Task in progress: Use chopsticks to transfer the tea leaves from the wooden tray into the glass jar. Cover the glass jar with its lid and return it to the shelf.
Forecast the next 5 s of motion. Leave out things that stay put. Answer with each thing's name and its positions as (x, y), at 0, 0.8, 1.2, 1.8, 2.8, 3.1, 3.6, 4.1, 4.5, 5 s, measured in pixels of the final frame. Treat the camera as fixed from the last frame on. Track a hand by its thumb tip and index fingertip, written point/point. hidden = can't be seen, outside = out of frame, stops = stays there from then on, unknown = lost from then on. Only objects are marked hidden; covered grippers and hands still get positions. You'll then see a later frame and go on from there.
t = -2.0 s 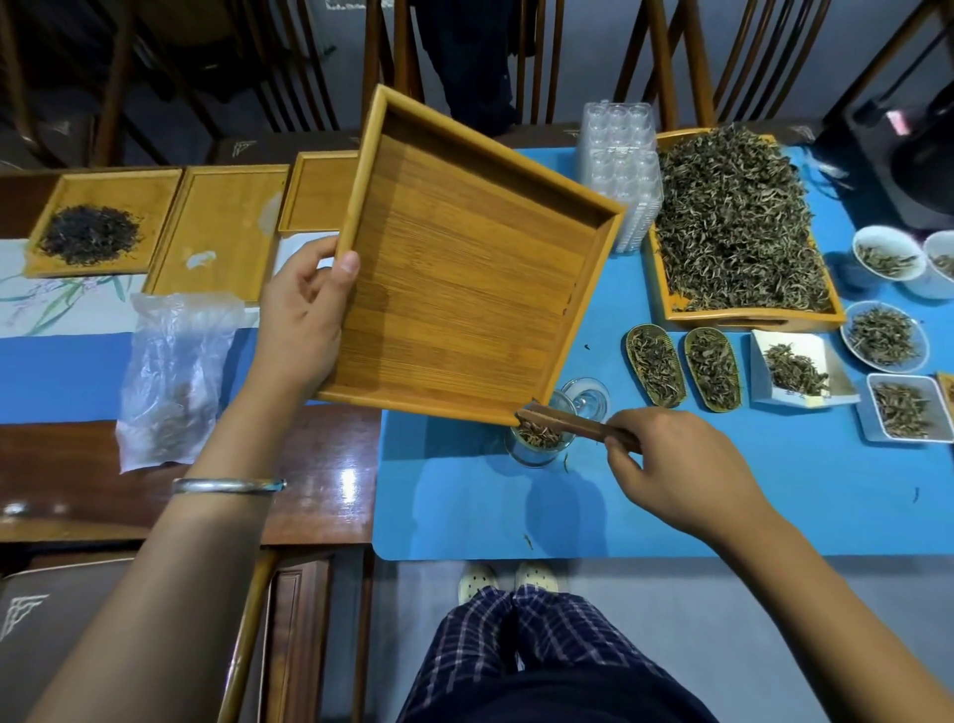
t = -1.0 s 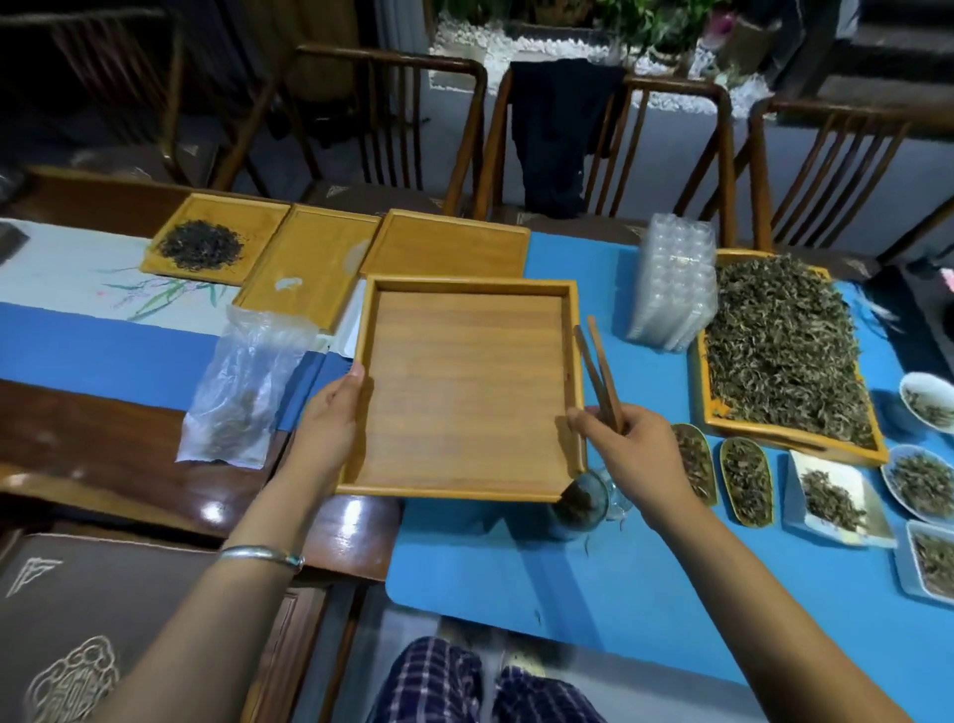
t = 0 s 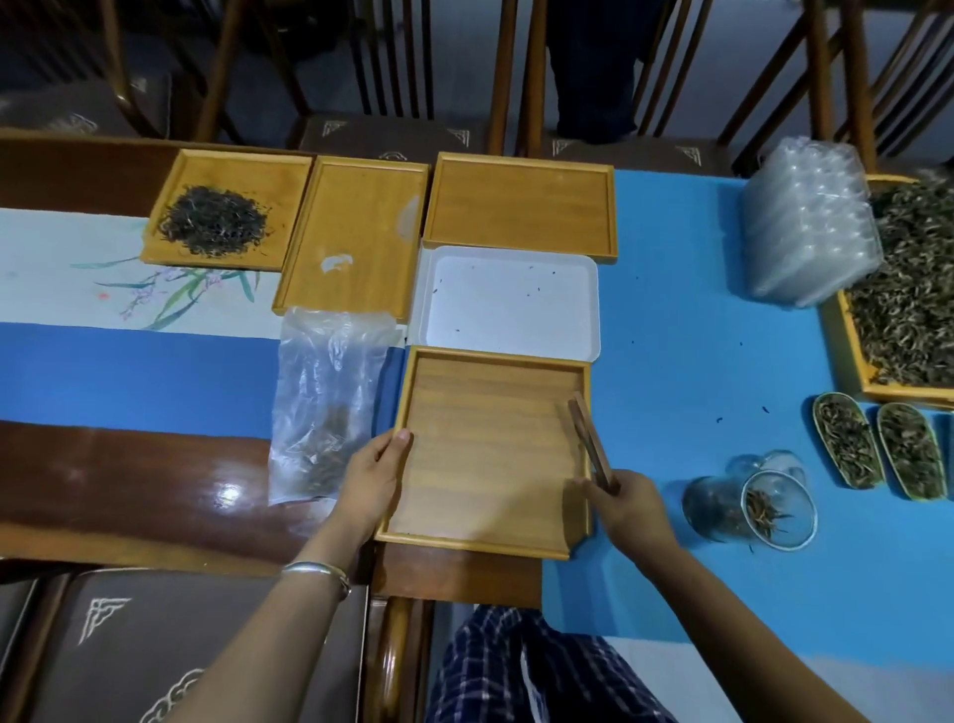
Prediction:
wooden tea tongs (chopsticks): (593, 446) (579, 449) (603, 448) (838, 450) (868, 501) (865, 478) (909, 486) (914, 510) (901, 484) (916, 504)
clear glass jar: (750, 508) (750, 508) (750, 508) (750, 508) (742, 467) (756, 467) (766, 460) (767, 463) (774, 467) (761, 470)
left hand: (406, 431)/(422, 441) (410, 432)/(410, 460) (411, 426)/(401, 409) (720, 519)/(705, 448) (784, 508)/(756, 435) (801, 509)/(774, 436) (814, 504)/(783, 428) (812, 507)/(782, 434) (823, 512)/(792, 435) (805, 512)/(778, 436)
right hand: (581, 481)/(615, 504) (584, 484)/(606, 510) (596, 467)/(619, 501) (847, 488)/(839, 493) (891, 501)/(910, 522) (889, 478)/(910, 498) (916, 480)/outside (912, 489)/outside (909, 472)/outside (928, 484)/outside

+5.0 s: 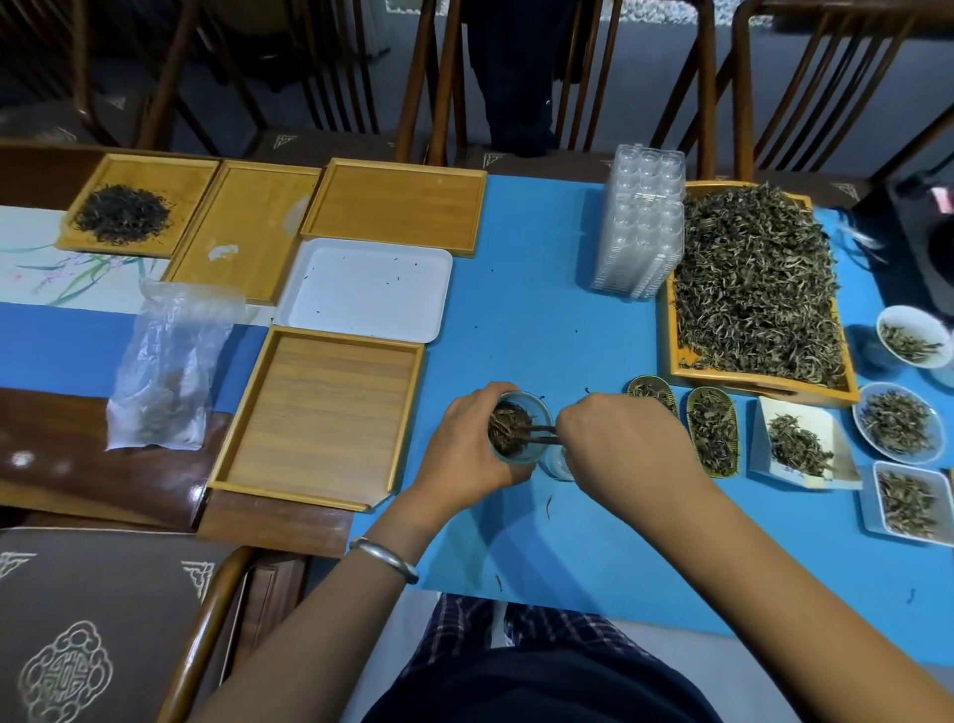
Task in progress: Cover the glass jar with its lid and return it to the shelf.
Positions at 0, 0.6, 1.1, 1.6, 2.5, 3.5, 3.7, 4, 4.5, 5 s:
wooden tea tongs (chopsticks): (538, 434) (528, 448) (477, 336) (426, 325) (439, 338) stops
clear glass jar: (516, 429) (505, 434) (430, 385) (365, 389) (479, 411) (482, 426) (481, 428) (476, 430) (466, 436) (478, 451)
glass lid with a knob: (556, 462) (556, 462) (556, 462) (556, 462) (556, 462) (549, 381) (498, 367) (474, 384) (474, 355) (492, 363)
left hand: (535, 464)/(521, 397) (524, 470)/(511, 402) (465, 411)/(426, 360) (394, 408)/(355, 363) (502, 443)/(487, 387) (507, 462)/(485, 399) (509, 464)/(486, 402) (503, 460)/(489, 404) (500, 433)/(495, 376) (509, 438)/(512, 396)
right hand: (590, 428)/(590, 444) (570, 435)/(572, 449) (491, 351)/(494, 352) (446, 340)/(450, 344) (551, 392)/(588, 420) (556, 354)/(537, 369) (492, 358)/(505, 366) (456, 399)/(474, 375) (465, 367)/(483, 327) (471, 362)/(467, 345)

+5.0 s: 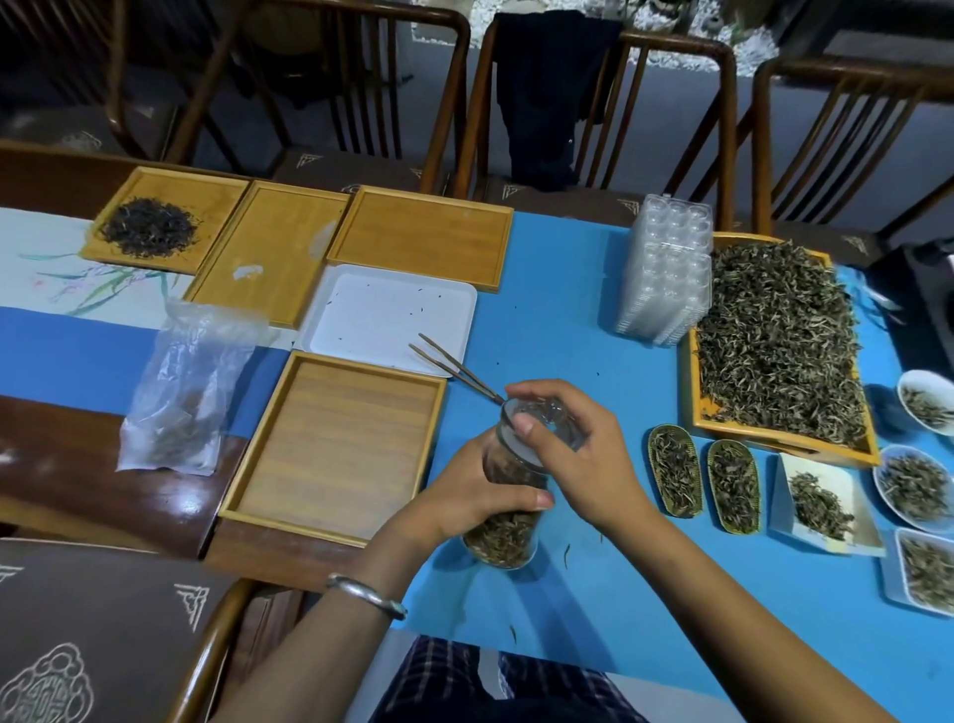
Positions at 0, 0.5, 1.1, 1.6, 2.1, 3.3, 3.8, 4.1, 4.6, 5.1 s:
clear glass jar: (510, 504) (513, 499) (534, 501) (532, 503) (534, 511) (698, 538) outside hidden hidden hidden
glass lid with a knob: (543, 425) (552, 418) (566, 420) (566, 416) (559, 426) (737, 465) outside hidden hidden hidden
left hand: (547, 496)/(545, 448) (558, 484)/(559, 457) (584, 487)/(581, 434) (586, 490)/(577, 450) (580, 502)/(573, 454) (715, 564)/(724, 492) outside unknown
right hand: (515, 419)/(510, 399) (529, 408)/(523, 400) (530, 411)/(542, 408) (527, 414)/(532, 400) (525, 434)/(522, 396) (655, 568)/(699, 523) outside unknown

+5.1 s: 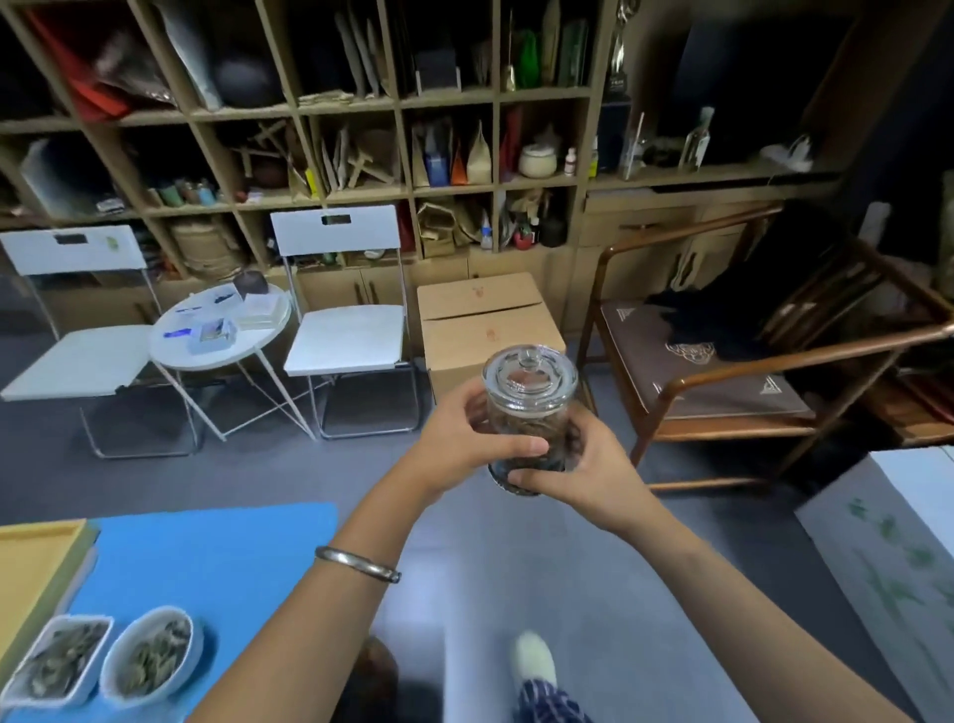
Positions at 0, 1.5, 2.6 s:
clear glass jar: (529, 432) outside outside
glass lid with a knob: (531, 376) outside outside
left hand: (543, 448)/(531, 382) outside outside
right hand: (511, 473)/(527, 404) outside outside

